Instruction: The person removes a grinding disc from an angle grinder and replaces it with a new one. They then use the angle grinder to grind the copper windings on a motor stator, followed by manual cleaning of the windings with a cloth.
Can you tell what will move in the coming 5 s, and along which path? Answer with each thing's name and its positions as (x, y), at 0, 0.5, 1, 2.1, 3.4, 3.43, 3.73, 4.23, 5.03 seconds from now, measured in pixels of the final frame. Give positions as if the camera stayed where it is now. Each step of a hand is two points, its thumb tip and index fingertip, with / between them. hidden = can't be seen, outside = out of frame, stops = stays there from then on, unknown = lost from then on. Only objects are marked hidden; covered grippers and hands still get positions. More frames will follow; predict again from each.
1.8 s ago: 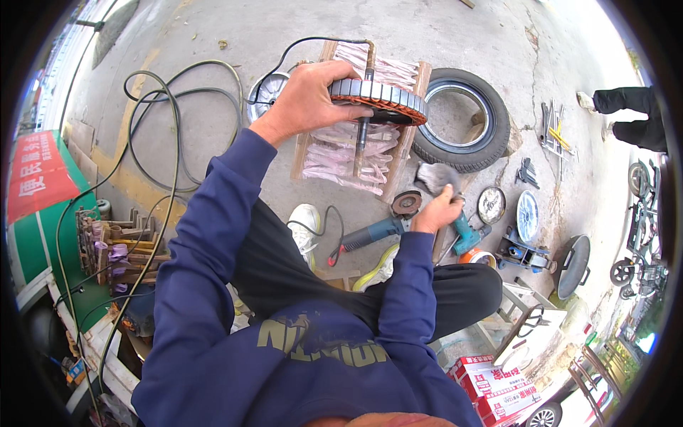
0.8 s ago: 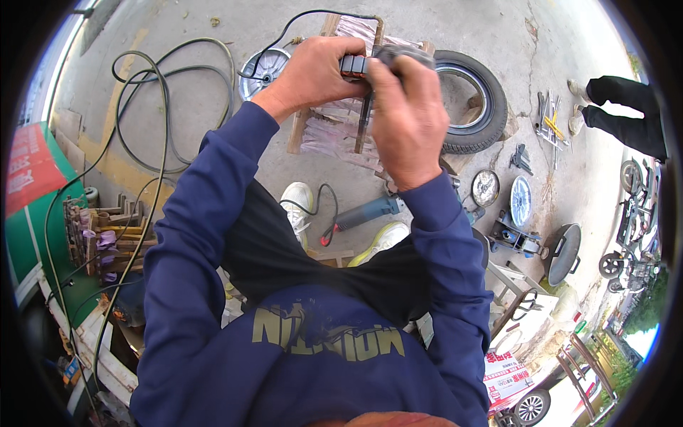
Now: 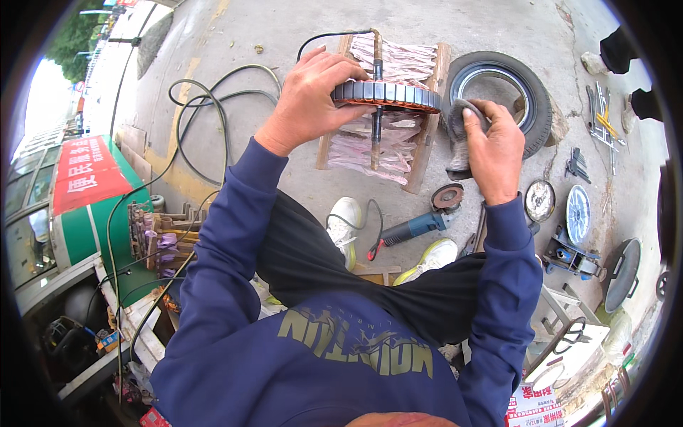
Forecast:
motor stator with copper windings and axle: (382, 96) (376, 86) (387, 100) (365, 98) (321, 149) (320, 148) (319, 146) (329, 152) (352, 156)
gray cloth work glove used as a rag: (463, 133) (411, 70) (439, 169) (375, 174) hidden hidden (418, 147) (401, 180) (379, 220)
left hand: (364, 105)/(361, 77) (360, 93)/(365, 72) (378, 100)/(396, 83) (369, 64)/(362, 67) (267, 127)/(282, 111) (265, 126)/(280, 111) (265, 128)/(270, 105) (265, 125)/(276, 100) (307, 112)/(322, 92)
right hand: (472, 110)/(474, 101) (411, 109)/(409, 88) (439, 145)/(433, 132) (356, 145)/(369, 146) (377, 169)/(374, 163) (377, 168)/(373, 160) (381, 162)/(374, 149) (366, 176)/(371, 166) (364, 198)/(370, 188)

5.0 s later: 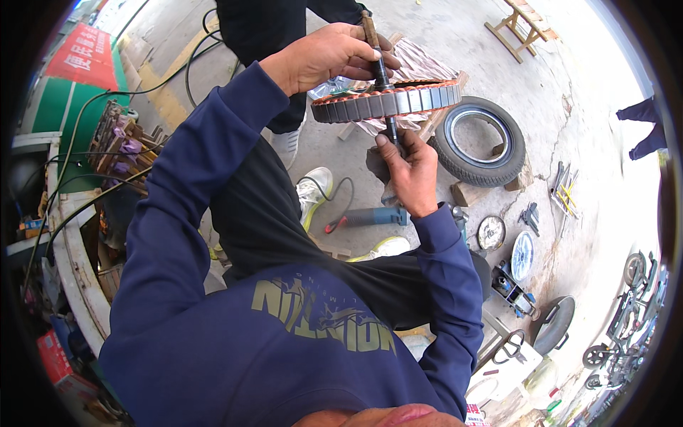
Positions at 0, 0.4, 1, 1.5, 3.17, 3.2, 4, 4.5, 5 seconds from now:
motor stator with copper windings and axle: (386, 101) (409, 109) (434, 109) (455, 111) (425, 104) (425, 103) (427, 76) (432, 71) (422, 67)
gray cloth work glove used as a rag: (380, 165) (397, 183) (422, 199) (443, 198) (427, 187) (428, 186) (414, 159) (409, 143) (400, 147)
left hand: (379, 51)/(388, 50) (409, 65)/(414, 63) (429, 70)/(430, 72) (447, 70)/(449, 70) (433, 56)/(418, 56) (432, 56)/(418, 56) (397, 7)/(405, 31) (424, 78)/(416, 55) (421, 59)/(413, 33)
right hand: (377, 139)/(381, 138) (402, 148)/(395, 150) (440, 151)/(416, 157) (469, 150)/(446, 154) (438, 130)/(411, 131) (437, 130)/(410, 131) (431, 109)/(410, 118) (429, 100)/(409, 108) (428, 96)/(403, 106)

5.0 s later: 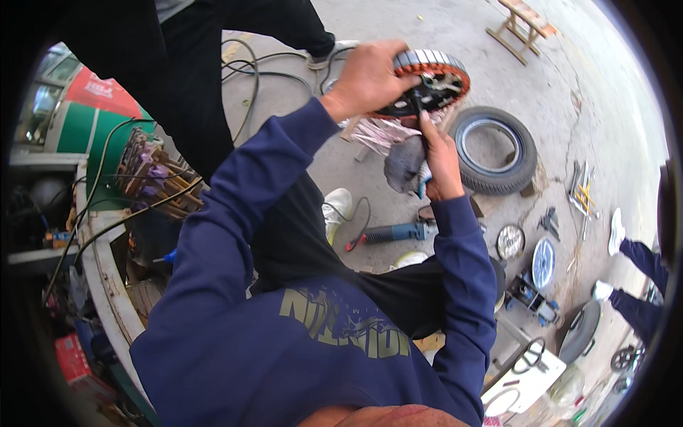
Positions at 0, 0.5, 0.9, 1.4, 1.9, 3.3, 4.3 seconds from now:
motor stator with copper windings and axle: (418, 85) (396, 64) (394, 66) (390, 64) (408, 81) (392, 67) (373, 57)
gray cloth work glove used as a rag: (406, 164) (459, 166) (410, 128) (429, 117) (432, 140) (422, 158) (406, 110)
left hand: (415, 78)/(405, 54) (386, 65)/(373, 49) (389, 68)/(375, 51) (384, 63)/(373, 49) (396, 86)/(386, 65) (378, 64)/(370, 49) (359, 47)/(344, 38)
right hand: (427, 113)/(405, 125) (480, 151)/(471, 138) (407, 131)/(416, 112) (421, 129)/(429, 124) (420, 143)/(436, 119) (404, 113)/(403, 130) (396, 110)/(403, 122)

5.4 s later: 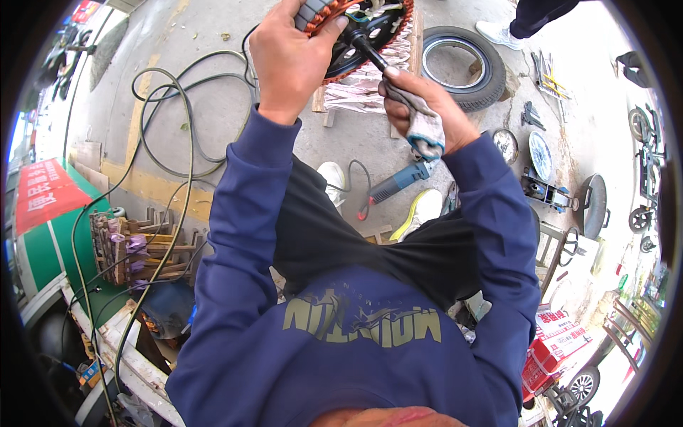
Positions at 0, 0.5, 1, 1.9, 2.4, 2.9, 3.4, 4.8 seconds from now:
motor stator with copper windings and axle: (350, 30) (347, 37) (320, 22) (356, 83) (350, 95) (357, 98) (358, 99) (363, 103)
gray cloth work glove used as a rag: (420, 121) (427, 132) (443, 120) (390, 126) (389, 139) hidden hidden hidden
left hand: (344, 16)/(325, 3) (335, 20)/(316, 9) (321, 18)/(297, 11) (287, 46)/(302, 59) (304, 47)/(322, 60) (324, 64)/(335, 61) (341, 84)/(342, 80) (344, 79)/(349, 72)
right hand: (384, 85)/(398, 89) (387, 76)/(385, 100) (426, 101)/(449, 111) (366, 127)/(371, 119) (361, 128)/(370, 117) (358, 120)/(355, 102) (352, 107)/(349, 89) (358, 112)/(351, 94)

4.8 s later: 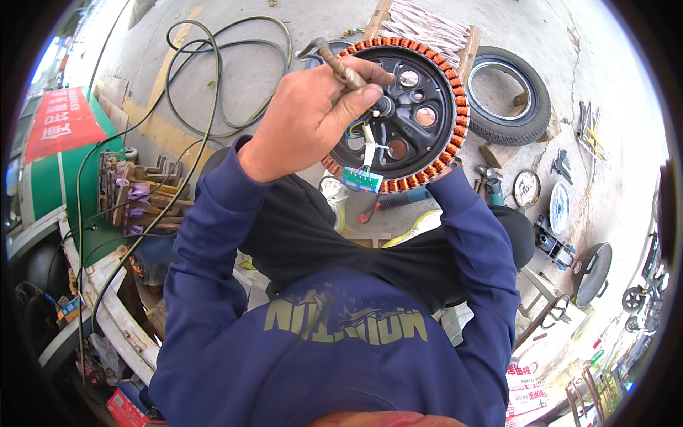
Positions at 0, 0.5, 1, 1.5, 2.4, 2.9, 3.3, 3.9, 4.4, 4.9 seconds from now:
motor stator with copper windings and axle: (388, 113) (384, 117) (391, 119) (392, 116) (384, 115) (381, 118) (374, 116) (380, 110) (386, 103) (386, 97)
gray cloth work glove used as a rag: hidden hidden (413, 201) (420, 208) (416, 196) (414, 200) (408, 178) (403, 181) (396, 176) (393, 168)
left hand: (369, 89)/(378, 80) (352, 46)/(374, 58) (361, 40)/(390, 54) (370, 43)/(389, 60) (359, 41)/(373, 56) (352, 52)/(374, 54) (335, 53)/(370, 47) (356, 47)/(378, 49) (377, 41)/(389, 46) (387, 36)/(391, 44)
right hand: (384, 118)/(381, 97) (391, 156)/(384, 133) (384, 170)/(387, 170) (391, 166)/(385, 174) (386, 156)/(390, 159) (395, 160)/(385, 158) (383, 160)/(391, 157) (382, 155)/(391, 154) (383, 144)/(386, 150) (378, 136)/(379, 137)

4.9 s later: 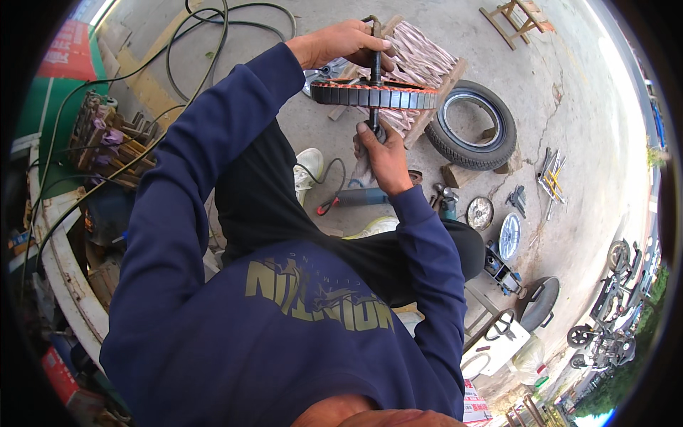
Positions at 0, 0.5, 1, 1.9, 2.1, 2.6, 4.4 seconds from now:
motor stator with copper windings and axle: (375, 95) (386, 82) (391, 79) (398, 81) (402, 83) (411, 83) (412, 85)
gray cloth work glove used as a rag: (364, 158) (376, 150) (378, 116) (364, 137) (374, 143) (470, 123) (464, 111)
left hand: (391, 45)/(391, 54) (398, 34)/(401, 45) (408, 37)/(415, 49) (381, 97)/(394, 64) (397, 91)/(395, 70) (413, 94)/(404, 74) (411, 91)/(399, 77)
right hand: (358, 126)/(358, 130) (370, 111)/(371, 121) (376, 102)/(383, 110) (375, 105)/(384, 109) (380, 109)/(393, 114) (464, 112)/(485, 110) (460, 100)/(466, 96)

